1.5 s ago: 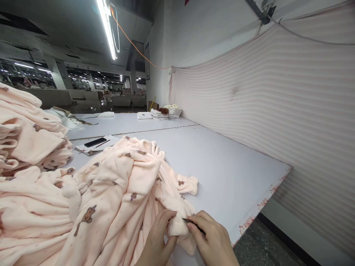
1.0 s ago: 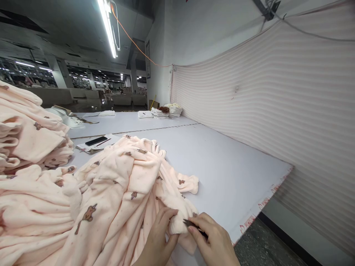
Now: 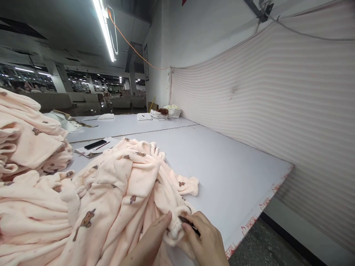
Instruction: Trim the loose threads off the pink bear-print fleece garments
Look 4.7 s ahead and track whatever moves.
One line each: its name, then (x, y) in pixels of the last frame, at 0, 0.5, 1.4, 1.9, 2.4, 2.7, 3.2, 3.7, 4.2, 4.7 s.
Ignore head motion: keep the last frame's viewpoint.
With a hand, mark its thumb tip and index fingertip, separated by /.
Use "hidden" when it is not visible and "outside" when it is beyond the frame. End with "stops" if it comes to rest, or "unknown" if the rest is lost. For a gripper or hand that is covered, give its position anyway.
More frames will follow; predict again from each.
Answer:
black thread snips: (190, 225) (189, 226) (205, 221) (203, 232) (196, 230) (192, 229) (195, 225) (190, 221) (202, 204) (204, 193)
pink bear-print fleece garment: (169, 207) (170, 207) (151, 211) (151, 211) (151, 211) (151, 211) (151, 211) (151, 211) hidden hidden
pink bear-print fleece garment: hidden hidden (175, 204) (178, 209) (176, 209) (175, 208) (176, 209) (172, 217) (173, 217) (157, 201)
left hand: (174, 212)/(183, 215) (173, 211)/(184, 213) (169, 258)/(175, 246) (177, 233)/(181, 232) (173, 232)/(180, 225) (174, 232)/(180, 228) (176, 228)/(177, 215) (175, 214)/(181, 212) (176, 221)/(176, 229) unknown
right hand: (188, 224)/(182, 219) (187, 225)/(181, 220) (197, 221)/(194, 227) (204, 231)/(200, 215) (195, 231)/(188, 222) (190, 227)/(183, 223) (193, 226)/(191, 217) (189, 222)/(184, 214) (197, 206)/(193, 197) (197, 192)/(195, 197)

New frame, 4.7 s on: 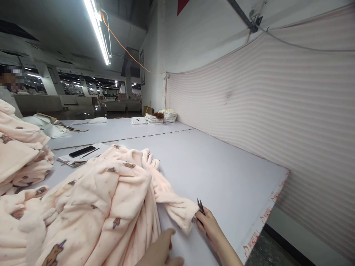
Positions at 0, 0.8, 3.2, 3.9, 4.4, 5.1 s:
black thread snips: (201, 208) (191, 245) (155, 197) (164, 187) (163, 171) (164, 171)
pink bear-print fleece garment: (175, 205) (168, 220) hidden hidden hidden hidden
pink bear-print fleece garment: hidden hidden (104, 246) (120, 197) (115, 196) (110, 207)
right hand: (194, 208)/(191, 214) (186, 247)/(184, 242) (144, 196)/(148, 192) (158, 185)/(162, 193) (155, 172)/(156, 175) (155, 174)/(154, 176)

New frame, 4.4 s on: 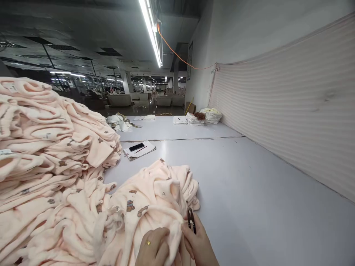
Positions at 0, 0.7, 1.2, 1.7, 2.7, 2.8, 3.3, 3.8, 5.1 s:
black thread snips: (191, 220) (193, 219) (181, 221) (180, 212) (168, 211) (164, 211) (174, 185) (188, 194) (166, 206)
pink bear-print fleece garment: (145, 225) (141, 228) (142, 225) (139, 225) (144, 232) (141, 234) (101, 239) (103, 221) (103, 221)
pink bear-print fleece garment: hidden hidden hidden hidden (163, 191) (163, 191) (153, 200) (158, 195) (143, 200)
right hand: (182, 220)/(183, 220) (183, 219)/(181, 220) (180, 222)/(174, 217) (175, 213)/(172, 214) (161, 220)/(158, 212) (155, 217)/(152, 215) (171, 185)/(172, 178) (178, 193)/(180, 195) (163, 205)/(159, 202)

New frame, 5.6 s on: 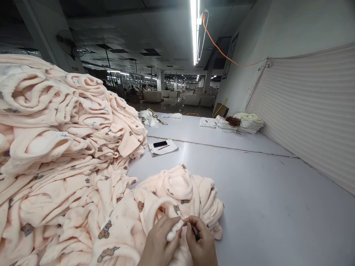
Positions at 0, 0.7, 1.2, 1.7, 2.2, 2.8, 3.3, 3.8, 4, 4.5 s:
black thread snips: (195, 231) (188, 230) (185, 233) (187, 226) (191, 227) (198, 213) (191, 220) (200, 200) (203, 207) (199, 222)
pink bear-print fleece garment: (158, 216) (159, 216) (158, 215) (157, 215) (157, 216) (130, 231) (125, 222) stops
pink bear-print fleece garment: (179, 186) (179, 186) (179, 186) (179, 186) (179, 186) (179, 186) (172, 215) (170, 205) (168, 209) (163, 217)
left hand: (178, 230)/(181, 219) (173, 225)/(175, 226) (176, 221)/(175, 225) (174, 226)/(178, 227) (176, 226)/(178, 228) (126, 239)/(127, 244) (151, 212)/(161, 204) (177, 241)/(182, 239) (181, 244)/(185, 218) (173, 233)/(180, 225)
right hand: (186, 225)/(183, 224) (184, 231)/(181, 220) (184, 223)/(181, 241) (183, 225)/(177, 223) (184, 226)/(181, 223) (190, 208)/(190, 206) (183, 216)/(183, 214) (195, 200)/(198, 204) (196, 207)/(196, 205) (190, 221)/(190, 219)

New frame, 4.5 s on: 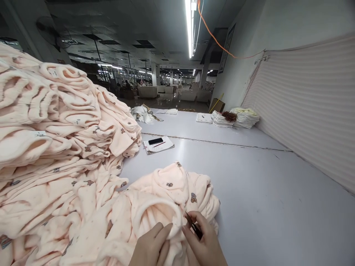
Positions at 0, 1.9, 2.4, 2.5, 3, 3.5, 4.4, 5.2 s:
black thread snips: (194, 225) (182, 203) (190, 209) (192, 213) (201, 195) (195, 187) (189, 199) (194, 193)
pink bear-print fleece garment: (155, 220) hidden (128, 231) (130, 208) stops
pink bear-print fleece garment: hidden (172, 188) (171, 202) (170, 201) (171, 191) (171, 189) (168, 192) (168, 201)
right hand: (184, 225)/(184, 222) (177, 204)/(177, 200) (187, 209)/(186, 205) (188, 212)/(186, 210) (194, 192)/(196, 197) (188, 188)/(190, 190) (187, 199)/(184, 196) (188, 193)/(186, 193)

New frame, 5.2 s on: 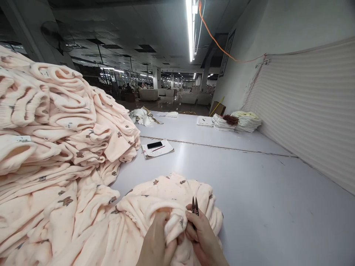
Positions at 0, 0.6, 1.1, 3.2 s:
black thread snips: (195, 209) (189, 236) (188, 240) (216, 229)
pink bear-print fleece garment: (165, 218) (160, 225) (158, 226) (170, 249)
pink bear-print fleece garment: hidden (181, 195) (181, 195) (179, 208)
left hand: (168, 234)/(170, 220) (167, 239)/(172, 234) (171, 243)/(175, 226) (178, 229)/(182, 224)
right hand: (187, 209)/(186, 208) (182, 232)/(178, 230) (182, 236)/(179, 235) (204, 215)/(204, 218)

